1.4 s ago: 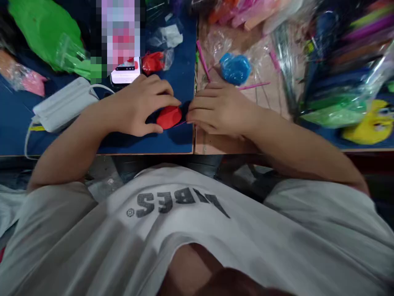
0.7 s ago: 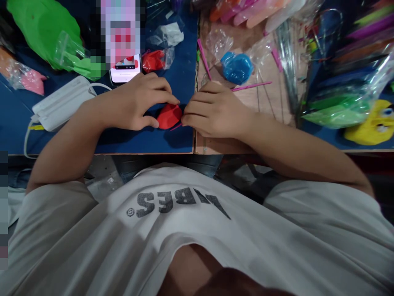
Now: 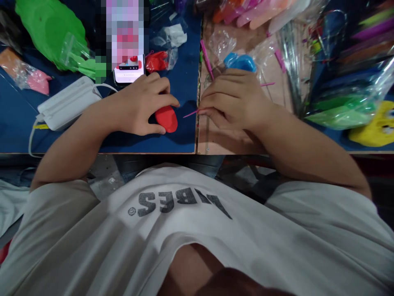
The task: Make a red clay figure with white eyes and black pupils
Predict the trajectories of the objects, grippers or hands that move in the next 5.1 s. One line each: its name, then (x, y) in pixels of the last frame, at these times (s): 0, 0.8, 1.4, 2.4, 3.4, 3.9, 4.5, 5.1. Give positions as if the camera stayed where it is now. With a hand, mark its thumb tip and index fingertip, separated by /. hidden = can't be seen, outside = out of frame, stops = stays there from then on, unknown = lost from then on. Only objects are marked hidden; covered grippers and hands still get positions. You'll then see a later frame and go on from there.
pink plastic sculpting knife: (193, 113) (183, 130) (180, 132) hidden (188, 102) (180, 113) (179, 111) (175, 109)
left hand: (164, 131)/(182, 107) (167, 123)/(177, 118) (184, 116)/(185, 105) (173, 118)/(194, 101) (167, 129)/(186, 91) (169, 130)/(175, 102) (165, 133)/(179, 101) (162, 129)/(179, 104)
right hand: (197, 110)/(195, 111) (180, 129)/(186, 127) (183, 130)/(188, 129) (179, 124)/(184, 121) (190, 106)/(192, 104) (180, 114)/(177, 116) (179, 111)/(174, 113) (180, 109)/(172, 112)

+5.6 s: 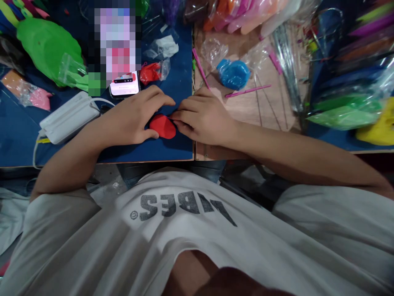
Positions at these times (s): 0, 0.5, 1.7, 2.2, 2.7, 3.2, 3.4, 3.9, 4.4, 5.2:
pink plastic sculpting knife: (172, 118) (168, 113) (170, 102) (173, 106) (173, 109) (172, 107) (171, 109) (177, 93) (180, 93) (180, 96)
left hand: (159, 133)/(175, 106) (159, 133)/(174, 103) (160, 138)/(171, 97) (165, 136)/(170, 102) (160, 132)/(170, 102) (159, 130)/(165, 112) (158, 129)/(164, 111) (162, 134)/(173, 113) (166, 140)/(178, 113) (160, 110)/(166, 94)
right hand: (174, 119)/(168, 120) (172, 112)/(166, 116) (175, 103)/(172, 105) (177, 107)/(174, 110) (174, 107)/(172, 110) (174, 103)/(170, 109) (174, 103)/(170, 110) (179, 94)/(177, 96) (184, 90)/(178, 91) (191, 86)/(184, 81)

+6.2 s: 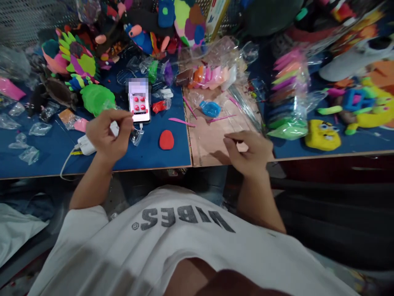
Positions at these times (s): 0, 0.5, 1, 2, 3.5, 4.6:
small bag of white clay: (165, 94) (165, 94) (168, 106) (175, 142) (169, 153) (174, 160)
left hand: (130, 124)/(128, 124) (132, 146)/(132, 147) (132, 149)/(134, 146) (168, 146)/(168, 139) (172, 160)/(166, 155) (172, 162)/(168, 160)
right hand: (226, 138)/(222, 140) (204, 130)/(199, 130) (155, 93)/(162, 92) (190, 146)/(187, 145) (181, 153)/(171, 153) (172, 163)/(173, 161)

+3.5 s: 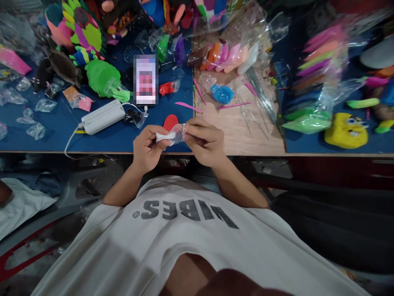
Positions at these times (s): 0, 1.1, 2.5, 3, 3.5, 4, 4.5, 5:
small bag of white clay: (171, 136) (175, 144) (177, 105) (185, 93) stops
small white clay bit: hidden hidden hidden (198, 58) (181, 95) (182, 102) hidden hidden
left hand: (173, 141)/(167, 137) (173, 144)/(169, 143) (167, 97)/(167, 100) (181, 82)/(184, 64) (180, 93)/(180, 97) (187, 107)/(179, 103) (184, 92)/(177, 99) (178, 83)/(175, 90)
right hand: (182, 136)/(172, 133) (173, 146)/(174, 145) (197, 109)/(195, 113) (197, 61)/(194, 66) (177, 104)/(179, 94) (176, 111)/(175, 103) (189, 88)/(187, 89) (188, 87)/(182, 88)

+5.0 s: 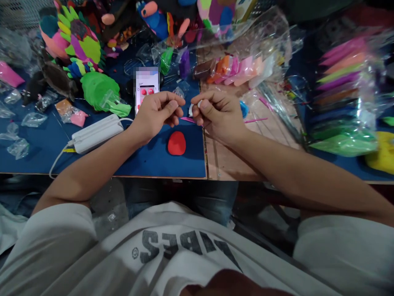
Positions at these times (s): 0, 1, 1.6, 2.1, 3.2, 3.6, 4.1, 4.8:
small white clay bit: hidden (189, 117) (196, 108) (190, 115) (194, 104) (196, 107) (198, 111) (192, 114)
small white clay bit: hidden hidden hidden hidden (184, 119) (182, 115) (179, 110) hidden
left hand: (186, 97)/(181, 105) (193, 118)/(189, 121) (192, 104)/(182, 107) (197, 118)/(188, 116) (192, 123)/(185, 121) (188, 100)/(181, 108) (194, 109)/(182, 112) (200, 156)/(201, 153)
right hand: (200, 102)/(189, 102) (190, 122)/(182, 119) (192, 113)/(188, 102) (187, 119)/(182, 119) (198, 103)/(192, 104) (203, 100)/(194, 109) (191, 115)/(190, 114) (187, 119)/(185, 114)

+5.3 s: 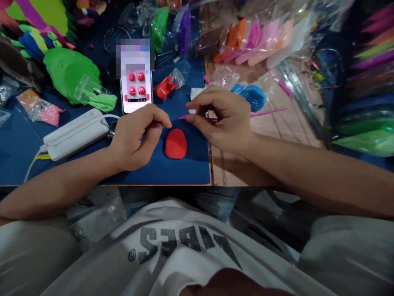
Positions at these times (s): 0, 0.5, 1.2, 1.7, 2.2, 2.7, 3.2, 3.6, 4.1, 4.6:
small white clay bit: (192, 111) (193, 119) (187, 130) (187, 128) (182, 138) (180, 137) (180, 136) (180, 137) stops
left hand: (160, 126)/(168, 128) (159, 140)/(174, 141) (174, 156)/(171, 128) (176, 156)/(176, 133) (178, 162)/(178, 131) (175, 158)/(179, 129) (174, 157)/(178, 129) (174, 157)/(176, 130) (157, 131)/(174, 122) (179, 132)/(172, 134)
right hand: (185, 117)/(183, 115) (182, 127)/(184, 126) (184, 135)/(181, 129) (184, 131)/(179, 131) (181, 139)/(179, 140) (184, 142)/(176, 138) (189, 143)/(179, 143) (189, 146)/(176, 142) (187, 148)/(176, 141) (197, 122)/(186, 119)

